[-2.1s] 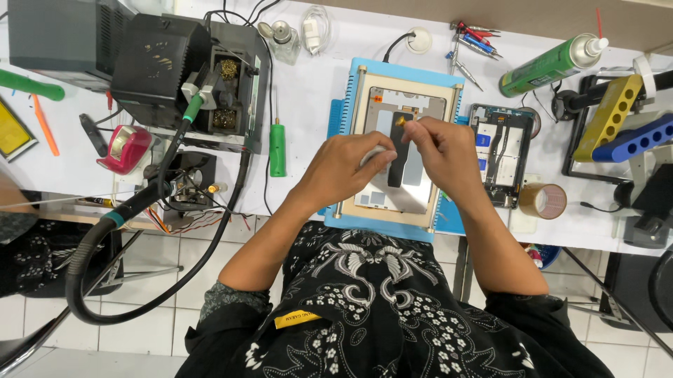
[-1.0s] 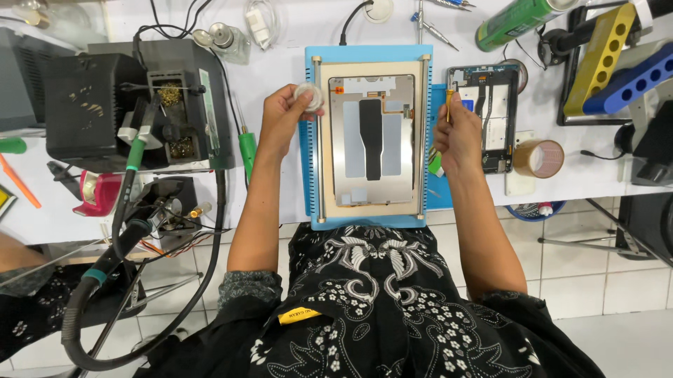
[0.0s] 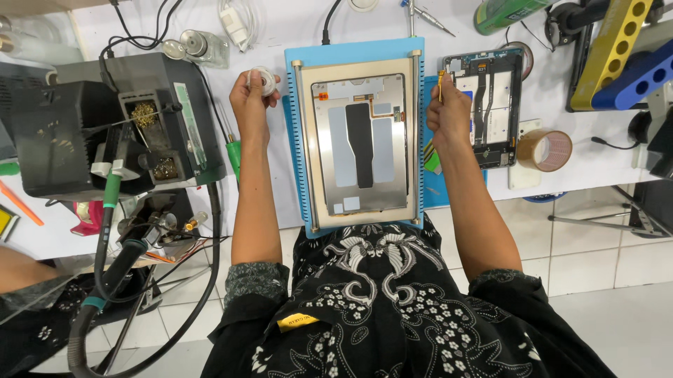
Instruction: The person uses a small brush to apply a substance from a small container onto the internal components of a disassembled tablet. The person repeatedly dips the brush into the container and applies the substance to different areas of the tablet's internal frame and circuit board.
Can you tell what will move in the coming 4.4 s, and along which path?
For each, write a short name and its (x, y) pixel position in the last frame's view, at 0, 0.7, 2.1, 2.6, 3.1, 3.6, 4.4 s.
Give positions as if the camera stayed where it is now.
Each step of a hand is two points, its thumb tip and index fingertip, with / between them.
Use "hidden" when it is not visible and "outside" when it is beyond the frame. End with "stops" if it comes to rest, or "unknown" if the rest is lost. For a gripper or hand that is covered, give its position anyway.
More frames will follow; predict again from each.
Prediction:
small round white spool-like container: (262, 82) (262, 78) (273, 38) (268, 39) (271, 47) (259, 60) (254, 79)
thin gold-handled tool: (441, 86) (440, 82) (446, 106) (440, 114) (439, 127) (431, 129) (426, 122)
left hand: (254, 68)/(267, 76) (255, 67)/(267, 75) (274, 21)/(278, 34) (271, 25)/(272, 39) (276, 34)/(274, 48) (267, 48)/(264, 61) (258, 67)/(262, 77)
right hand: (447, 71)/(435, 96) (445, 69)/(435, 91) (454, 93)/(441, 115) (446, 103)/(435, 123) (443, 120)/(432, 140) (437, 120)/(428, 141) (433, 118)/(424, 139)

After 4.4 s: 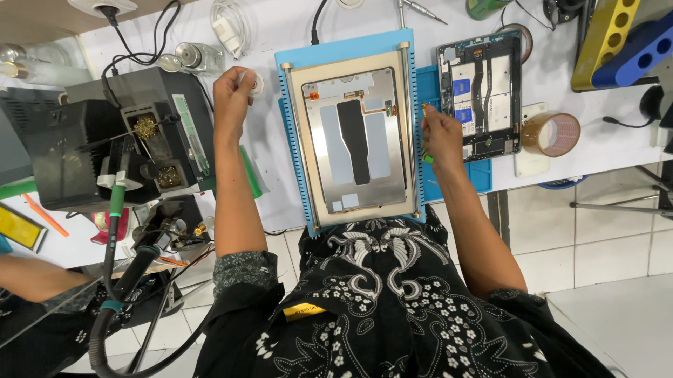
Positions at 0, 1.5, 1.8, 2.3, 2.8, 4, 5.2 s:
small round white spool-like container: (250, 83) (256, 94) (250, 100) (259, 100) (256, 105) (252, 145) (264, 154)
thin gold-handled tool: (425, 112) (432, 118) (426, 112) (432, 114) (429, 110) (414, 92) (424, 81)
left hand: (253, 70)/(257, 80) (256, 84)/(258, 94) (252, 86)/(255, 95) (257, 91)/(261, 96) (254, 95)/(258, 100) (253, 134)/(258, 137) (263, 144)/(268, 145)
right hand: (431, 107)/(423, 129) (434, 111)/(430, 134) (430, 109)/(426, 133) (435, 110)/(427, 131) (432, 105)/(425, 127) (421, 88)/(417, 113) (431, 79)/(425, 102)

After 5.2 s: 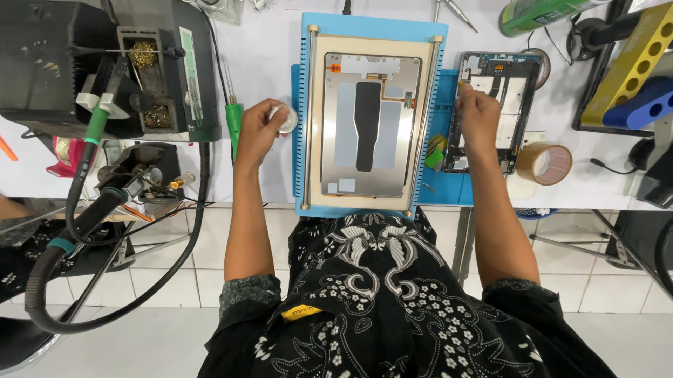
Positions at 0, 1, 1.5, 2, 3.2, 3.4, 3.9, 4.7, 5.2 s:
small round white spool-like container: (283, 119) (288, 125) (281, 141) (280, 146) (287, 144) (284, 143) (291, 124) (291, 137) (284, 156)
thin gold-handled tool: (461, 86) (464, 92) (453, 75) (452, 79) (458, 85) (455, 87) (474, 99) (467, 90) (452, 84)
left hand: (284, 108)/(289, 110) (289, 116)/(295, 118) (284, 130)/(288, 137) (283, 137)/(287, 142) (291, 136)/(295, 134) (284, 133)/(290, 131) (293, 115)/(299, 108) (294, 120)/(297, 124) (286, 140)/(289, 142)
right hand: (467, 86)/(456, 108) (471, 86)/(460, 110) (461, 71)/(455, 100) (460, 74)/(452, 102) (468, 80)/(457, 107) (463, 80)/(454, 107) (480, 93)/(469, 118) (474, 83)/(463, 108) (461, 77)/(453, 104)

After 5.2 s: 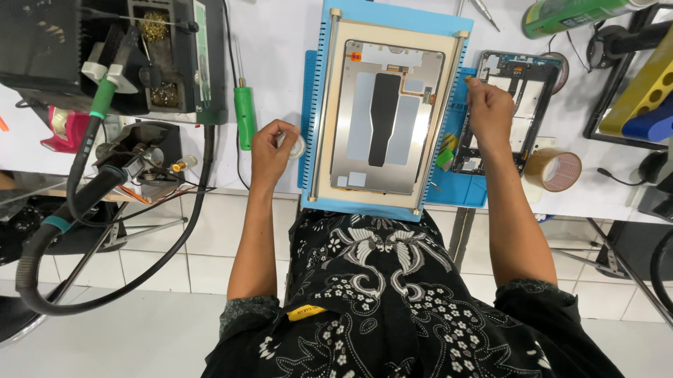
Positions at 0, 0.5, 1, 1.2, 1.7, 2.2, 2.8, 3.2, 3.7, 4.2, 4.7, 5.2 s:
small round white spool-like container: (292, 145) (301, 130) (294, 155) (293, 145) (299, 134) (289, 145) (296, 139) (287, 150) (302, 134) (294, 161) (303, 131) (294, 160)
thin gold-handled tool: (469, 82) (486, 78) (464, 81) (470, 84) (482, 86) (470, 87) (477, 90) (464, 86) (487, 75) (461, 84) (486, 93) (463, 85)
left hand: (296, 129)/(299, 131) (307, 114)/(309, 118) (297, 140)/(301, 142) (297, 129)/(301, 132) (302, 117)/(306, 121) (294, 131)/(299, 132) (302, 125)/(306, 128) (294, 137)/(297, 138) (308, 119)/(312, 124) (298, 146)/(301, 149) (309, 115)/(314, 119) (298, 145)/(302, 147)
right hand: (479, 76)/(469, 104) (493, 71)/(486, 100) (472, 76)/(464, 105) (480, 78)/(470, 107) (490, 80)/(479, 108) (481, 84)/(472, 111) (486, 84)/(475, 111) (475, 81)/(468, 109) (495, 69)/(487, 98) (469, 80)/(463, 108) (496, 88)/(485, 114) (474, 82)/(464, 110)

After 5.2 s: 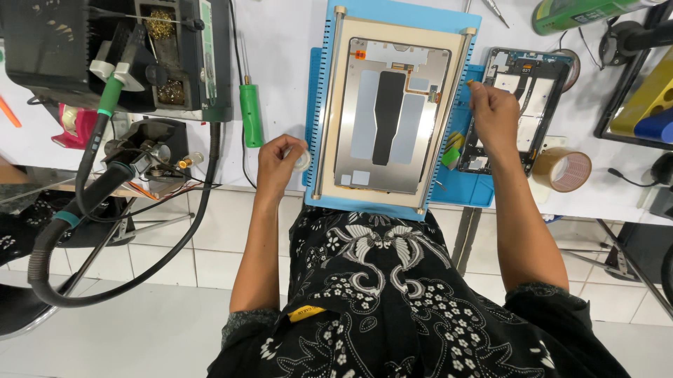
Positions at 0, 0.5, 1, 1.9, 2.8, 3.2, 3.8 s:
small round white spool-like container: (299, 159) (298, 144) (311, 126) (298, 154) (304, 136) (309, 135) (297, 167)
thin gold-handled tool: (470, 85) (475, 93) (491, 110) (471, 88) (494, 81) (498, 77) (466, 80)
left hand: (303, 144)/(307, 146) (303, 130)/(307, 131) (319, 111)/(323, 114) (304, 140)/(308, 141) (311, 121)/(315, 123) (315, 121)/(321, 123) (304, 152)/(308, 155)
right hand: (481, 82)/(470, 110) (485, 89)/(475, 117) (499, 109)/(489, 135) (481, 85)/(472, 112) (501, 76)/(495, 106) (503, 71)/(499, 103) (476, 75)/(468, 104)

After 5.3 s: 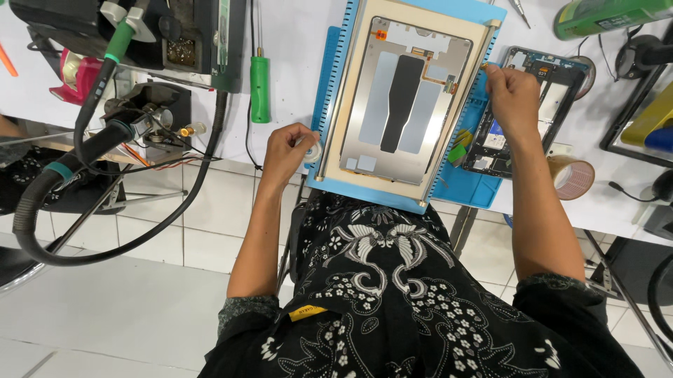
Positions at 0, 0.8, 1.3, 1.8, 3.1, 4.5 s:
small round white spool-like container: (309, 150) (316, 118) (321, 112) (315, 120) (303, 127) (305, 142)
thin gold-handled tool: (486, 68) (513, 67) (524, 67) (511, 73) (508, 71) (497, 89)
left hand: (314, 136)/(318, 141) (327, 111)/(327, 105) (334, 103)/(332, 105) (325, 109)/(324, 110) (316, 120)/(317, 116) (310, 126)/(317, 129)
right hand: (489, 64)/(489, 96) (519, 63)/(516, 95) (528, 64)/(523, 96) (516, 67)/(511, 99) (515, 59)/(505, 87) (505, 74)/(490, 97)

